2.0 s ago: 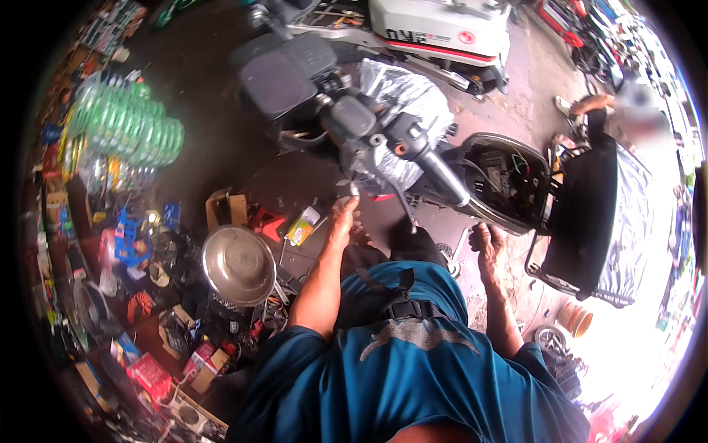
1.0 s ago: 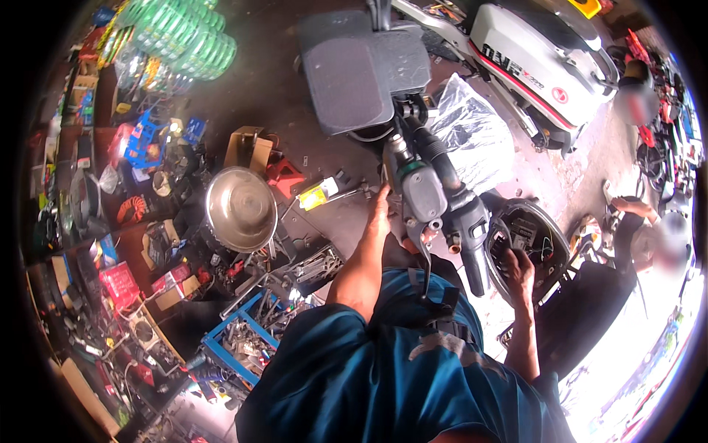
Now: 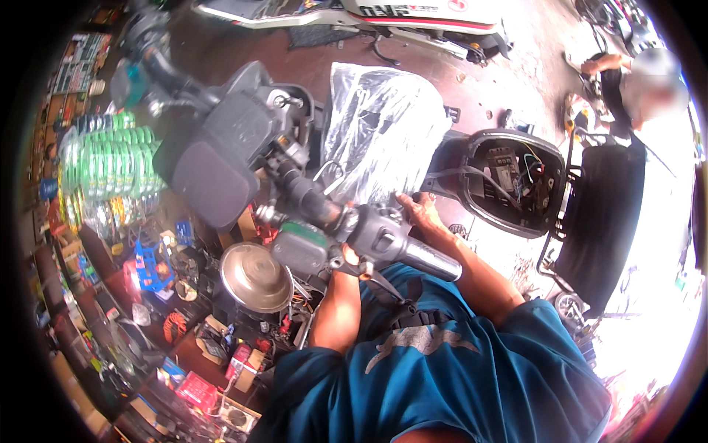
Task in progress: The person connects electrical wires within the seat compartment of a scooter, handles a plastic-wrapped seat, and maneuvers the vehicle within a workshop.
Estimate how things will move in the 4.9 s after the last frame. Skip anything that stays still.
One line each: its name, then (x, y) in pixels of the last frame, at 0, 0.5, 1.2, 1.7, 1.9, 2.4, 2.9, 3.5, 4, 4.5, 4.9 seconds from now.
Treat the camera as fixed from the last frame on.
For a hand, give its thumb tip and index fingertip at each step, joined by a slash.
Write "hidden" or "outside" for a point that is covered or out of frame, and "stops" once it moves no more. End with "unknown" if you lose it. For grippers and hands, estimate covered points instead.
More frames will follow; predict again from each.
plastic-wrapped scooter seat: (383, 133) (385, 140) (380, 132) (383, 129) (382, 127) (435, 115) (427, 164) (407, 213) (411, 189) (419, 172) (456, 149)
left hand: (336, 206)/(346, 207) (320, 213)/(326, 215) (329, 203)/(327, 206) (324, 203)/(324, 199) (317, 198)/(326, 193) unknown
right hand: (399, 196)/(413, 198) (412, 149)/(438, 141) (421, 92)/(422, 98) (412, 96)/(420, 103) (418, 97)/(412, 107) (438, 194)/(421, 176) (453, 238)/(434, 219) (453, 262)/(447, 250) (435, 235)/(432, 220) (427, 238)/(414, 197) (419, 174)/(415, 156)

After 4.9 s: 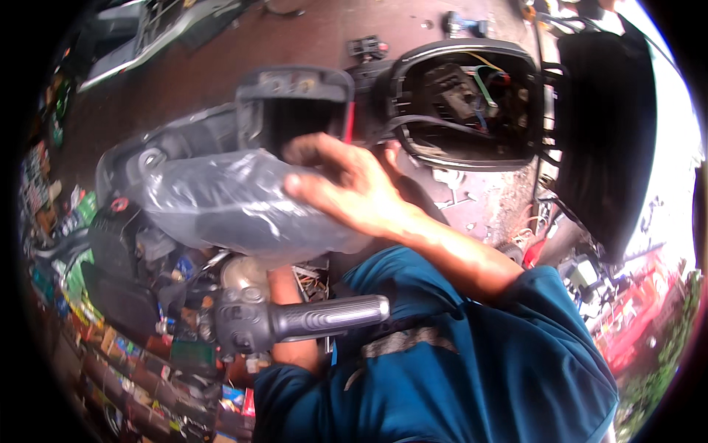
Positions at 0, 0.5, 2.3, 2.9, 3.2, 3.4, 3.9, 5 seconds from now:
plastic-wrapped scooter seat: (252, 206) (285, 132) stops
right hand: (297, 187)/(299, 148) (406, 173)/(409, 150) unknown

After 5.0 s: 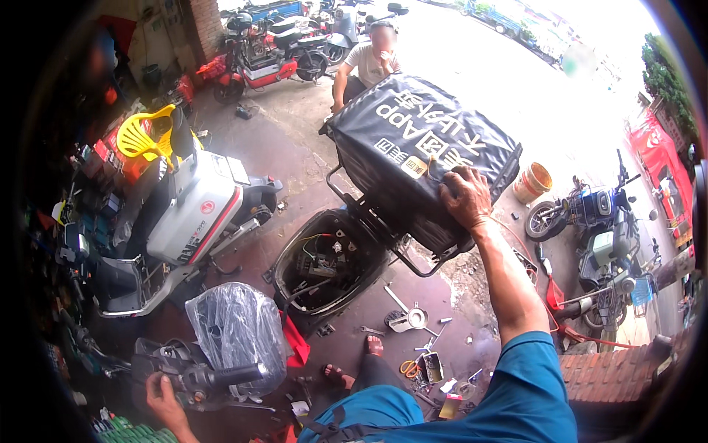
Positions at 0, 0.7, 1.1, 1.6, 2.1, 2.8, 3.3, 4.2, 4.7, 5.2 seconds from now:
left hand: (161, 378)/(162, 375) (174, 351)/(170, 348) (165, 350)/(155, 345) (161, 341)/(152, 340) (148, 334)/(142, 339) (142, 340)/(137, 343) (142, 342)/(138, 345) stops
right hand: (443, 190)/(450, 177) (469, 174)/(468, 164) (474, 171)/(472, 165) (477, 171)/(478, 161) (491, 182)/(487, 169) (458, 181)/(462, 173) (460, 181)/(462, 174) (473, 174)/(474, 166) (470, 174)/(472, 168) (468, 177)/(470, 172)

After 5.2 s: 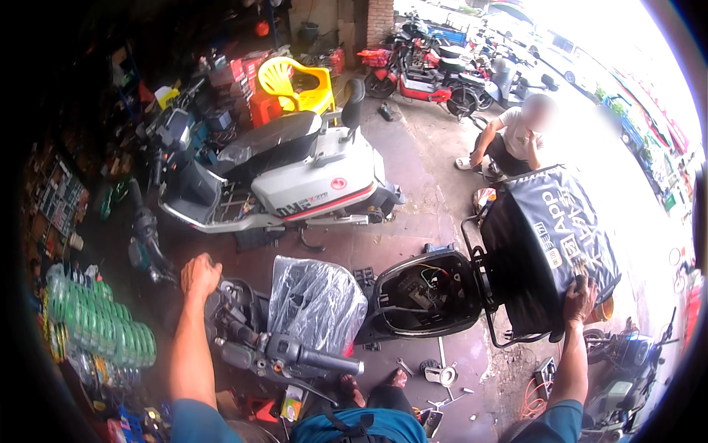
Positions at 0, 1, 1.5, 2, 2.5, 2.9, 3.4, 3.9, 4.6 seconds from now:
left hand: (219, 266)/(210, 266) (216, 264)/(208, 264) (216, 263)/(208, 262) (213, 267)/(205, 265) (203, 256)/(197, 254) (219, 263)/(208, 257) (213, 263)/(204, 258) stops

